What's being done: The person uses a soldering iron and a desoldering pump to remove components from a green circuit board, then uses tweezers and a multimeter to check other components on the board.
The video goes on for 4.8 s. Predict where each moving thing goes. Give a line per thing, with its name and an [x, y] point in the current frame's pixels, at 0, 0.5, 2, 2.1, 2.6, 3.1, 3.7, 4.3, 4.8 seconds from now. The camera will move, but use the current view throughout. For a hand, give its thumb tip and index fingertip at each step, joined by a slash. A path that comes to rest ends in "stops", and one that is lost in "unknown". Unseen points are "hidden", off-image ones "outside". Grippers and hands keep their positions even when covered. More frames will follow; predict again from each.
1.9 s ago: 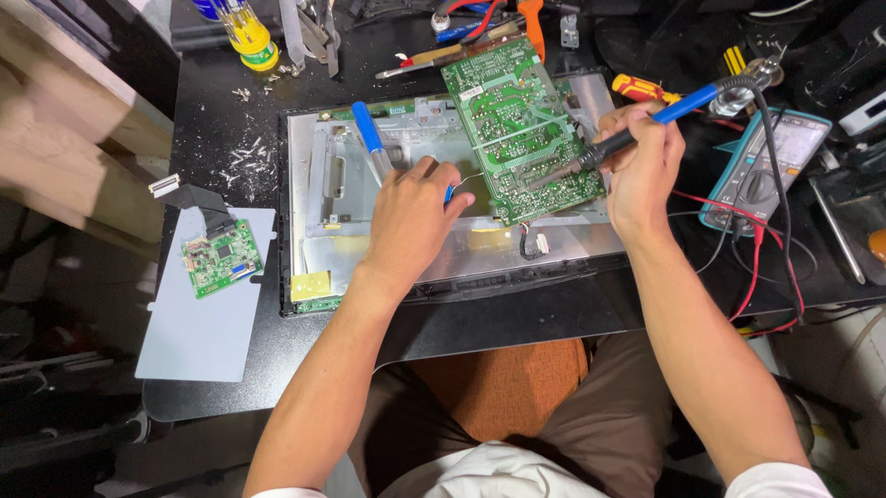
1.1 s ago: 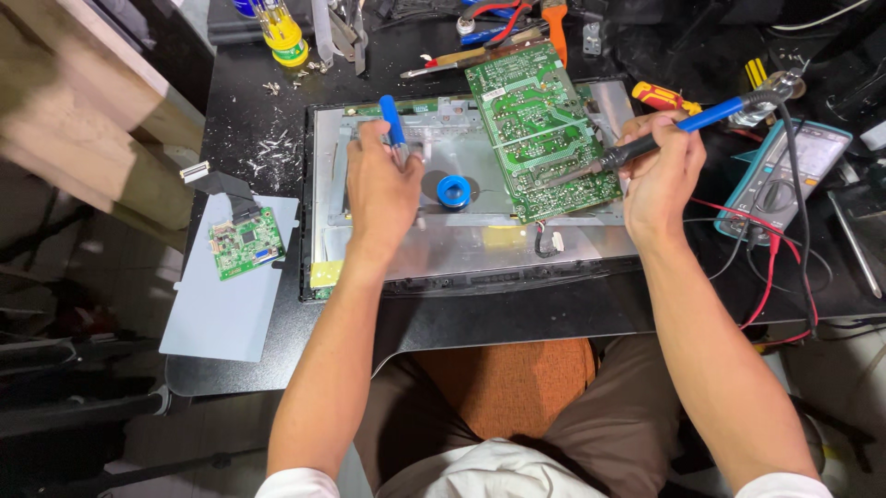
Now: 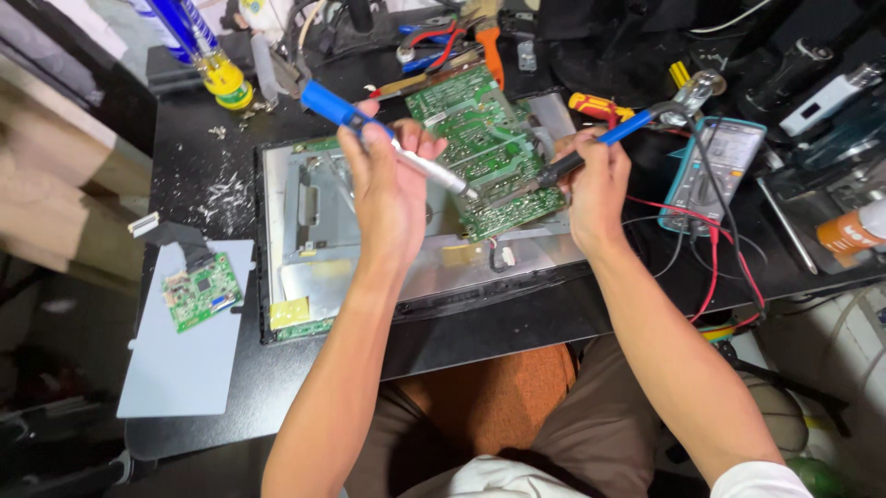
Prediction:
blue-handled soldering iron: [584, 155] [584, 155] [576, 161] [578, 160] [576, 160] [606, 155] [611, 147] [611, 139] [604, 165]
blue and silver desoldering pump: [390, 142] [388, 158] [401, 167] [401, 168] [406, 166] [409, 163] [291, 150] [112, 166] [258, 152]
left hand: [370, 129]/[375, 105] [366, 146]/[377, 130] [389, 159]/[402, 147] [389, 159]/[402, 147] [400, 161]/[411, 147] [387, 161]/[410, 140] [191, 156]/[292, 157] [114, 166]/[148, 164] [226, 135]/[242, 124]
right hand: [586, 138]/[578, 143] [587, 139]/[577, 147] [585, 138]/[577, 146] [586, 138]/[576, 147] [584, 138]/[576, 146] [627, 132]/[614, 140] [634, 126]/[623, 135] [635, 124]/[620, 130] [621, 144]/[614, 146]

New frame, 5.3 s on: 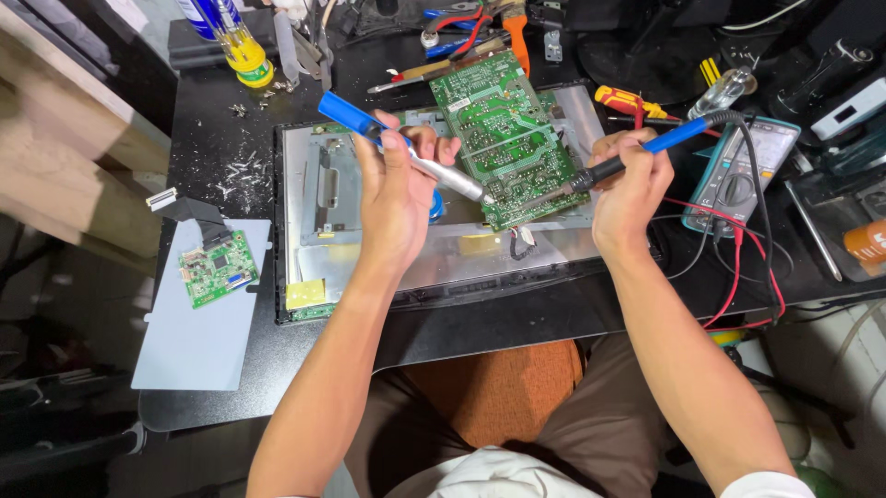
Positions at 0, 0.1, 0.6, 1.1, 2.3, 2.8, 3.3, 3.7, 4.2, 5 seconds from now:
blue and silver desoldering pump: [406, 151] [410, 152] [412, 155] [417, 156] stops
left hand: [387, 136]/[395, 125] [393, 137]/[401, 125] [399, 141]/[405, 129] [405, 142]/[413, 134] [405, 143]/[409, 137] [405, 144]/[412, 139] [406, 145]/[411, 138] [413, 148]/[418, 141] [420, 147]/[422, 138] [403, 146]/[418, 131]
right hand: [629, 141]/[624, 152] [627, 142]/[621, 153] [623, 148]/[620, 158] [626, 150]/[619, 163] [625, 147]/[617, 159] [624, 149]/[617, 160] [623, 149]/[618, 161] [624, 148]/[617, 161] [624, 150]/[617, 162] [654, 142]/[642, 156]

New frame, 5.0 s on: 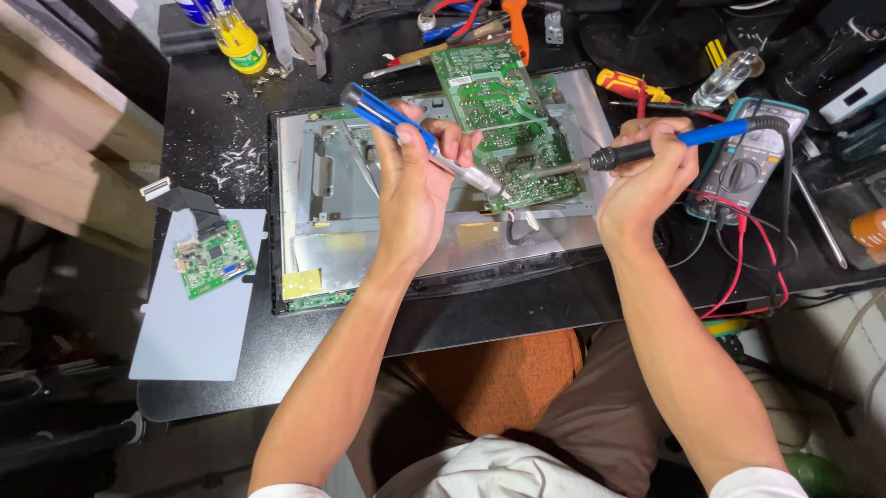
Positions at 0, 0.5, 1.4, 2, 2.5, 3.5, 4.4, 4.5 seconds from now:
blue-handled soldering iron: [642, 149] [647, 121] [578, 119] [577, 81] [597, 27] [593, 46] [599, 40] [613, 32]
blue and silver desoldering pump: [424, 142] [386, 129] [275, 136] [423, 168] [351, 117] [366, 114] [383, 123] [404, 133]
large green circuit board: [507, 126] [507, 126] [501, 124] [497, 116] [463, 40] [467, 56] [472, 58] [476, 47]
left hand: [404, 131]/[420, 116] [358, 111]/[396, 85] [315, 109]/[300, 82] [472, 164]/[455, 143] [425, 113]/[413, 85] [430, 120]/[420, 88] [433, 122]/[424, 95] [440, 123]/[433, 104]
right hand: [666, 124]/[654, 139] [671, 112]/[638, 105] [548, 139]/[557, 116] [536, 122]/[555, 83] [519, 45]/[563, 23] [529, 71]/[571, 34] [527, 74]/[576, 37] [539, 66]/[590, 31]

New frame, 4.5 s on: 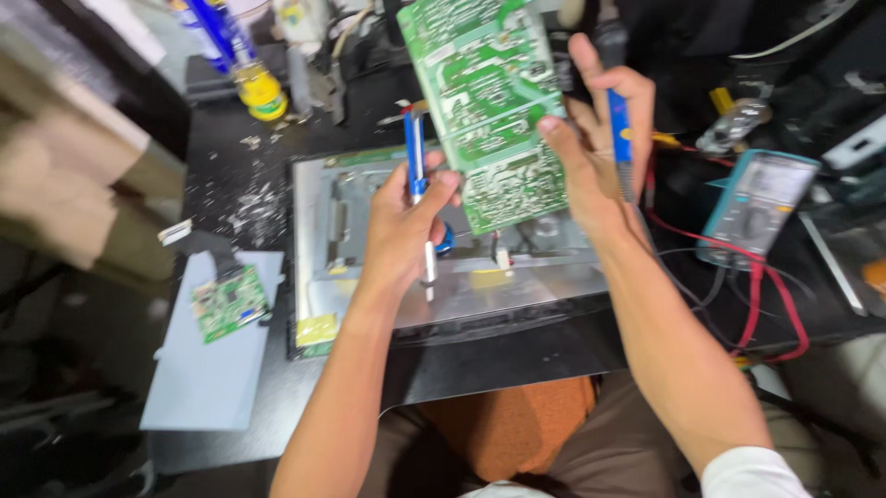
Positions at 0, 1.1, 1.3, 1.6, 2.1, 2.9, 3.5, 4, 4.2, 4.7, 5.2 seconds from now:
blue-handled soldering iron: [617, 97] [689, 81] [675, 83] [673, 87] [666, 111] hidden hidden hidden hidden [702, 109] [687, 99]
blue and silver desoldering pump: [421, 201] [452, 237] stops
large green circuit board: [487, 111] [575, 83] [569, 84] [568, 84] [622, 78] [671, 52] [676, 39] [669, 45] [666, 43] [660, 46] [640, 44]
metal tweezers: hidden [352, 185] [383, 222] [325, 188] [503, 173] [594, 126] [608, 121] [608, 122] [609, 123] [595, 131] [603, 140]
left hand: [451, 176]/[444, 157] [366, 224]/[374, 182] [371, 225]/[381, 200] [351, 209]/[344, 189] [489, 193]/[499, 163] [578, 120]/[581, 103] [622, 126]/[596, 109] [624, 130]/[604, 112] [624, 132]/[604, 111] [612, 138]/[588, 119] [638, 142]/[615, 121]
right hand: [547, 126]/[596, 96] [624, 108]/[681, 70] [620, 108]/[672, 69] [618, 108]/[668, 73] [658, 93]/[656, 71] [692, 92]/[662, 72] [684, 90]/[662, 71] [680, 100]/[658, 84] [672, 99]/[657, 84] [680, 87]/[693, 69] [665, 89]/[688, 65]

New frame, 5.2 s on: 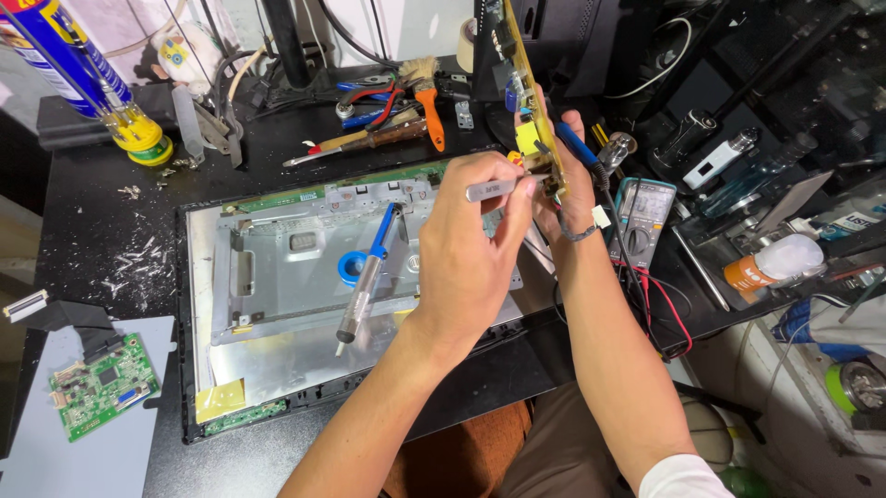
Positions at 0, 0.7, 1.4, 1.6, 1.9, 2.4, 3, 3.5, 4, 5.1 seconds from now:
blue-handled soldering iron: [570, 141] [574, 142] [581, 143] [571, 136] [549, 145] [535, 153] [538, 154] [553, 147] [577, 160] hidden
large green circuit board: [526, 97] [539, 101] [519, 110] [494, 117] [463, 129] [456, 135] [456, 141] [467, 131] [539, 123] [552, 106]
metal tweezers: [504, 187] [497, 192] [432, 188] [389, 196] [360, 217] [351, 220] [353, 224] [356, 218] [451, 214] [502, 211]
left hand: [533, 187]/[512, 170] [518, 199]/[490, 178] [454, 189]/[434, 180] [410, 195]/[390, 188] [374, 211]/[357, 210] [365, 218]/[350, 213] [367, 221]/[354, 214] [362, 216]/[351, 212] [453, 222]/[430, 205] [526, 215]/[504, 198]
right hand: [551, 133]/[567, 112] [559, 131]/[571, 118] [547, 131]/[571, 122] [529, 138]/[565, 120] [499, 146]/[538, 135] [491, 149]/[526, 146] [493, 154]/[524, 148] [507, 148]/[542, 137] [559, 130]/[544, 106] [566, 126]/[541, 110]

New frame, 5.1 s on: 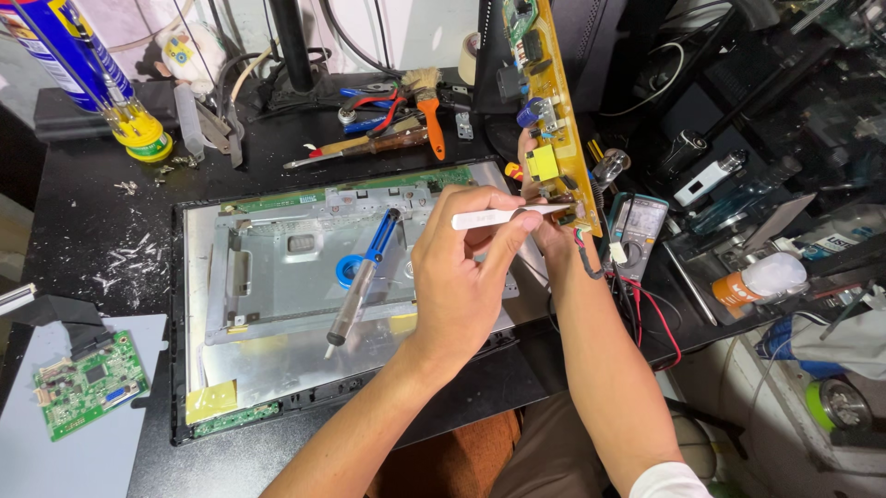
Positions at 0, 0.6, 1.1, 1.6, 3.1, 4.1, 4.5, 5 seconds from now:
blue-handled soldering iron: hidden [566, 152] [552, 152] [552, 155] [555, 165] [547, 167] [547, 166] [575, 151]
large green circuit board: [555, 118] [483, 131] [465, 139] [465, 143] [487, 139] [498, 130] [489, 131] [489, 131]
metal tweezers: [509, 214] [394, 215] [370, 217] [369, 222] [375, 219] [434, 229] [419, 230] [387, 219]
left hand: [532, 220]/[512, 202] [413, 213]/[402, 207] [382, 213]/[370, 206] [381, 217]/[371, 211] [387, 218]/[375, 209] [443, 236]/[426, 221] [434, 232]/[422, 221] [403, 218]/[393, 210]
right hand: [569, 137]/[544, 121] [524, 151]/[560, 141] [506, 154]/[543, 145] [505, 154]/[543, 148] [518, 156]/[549, 147] [519, 154]/[542, 146] [515, 154]/[540, 151] [530, 149]/[568, 140]

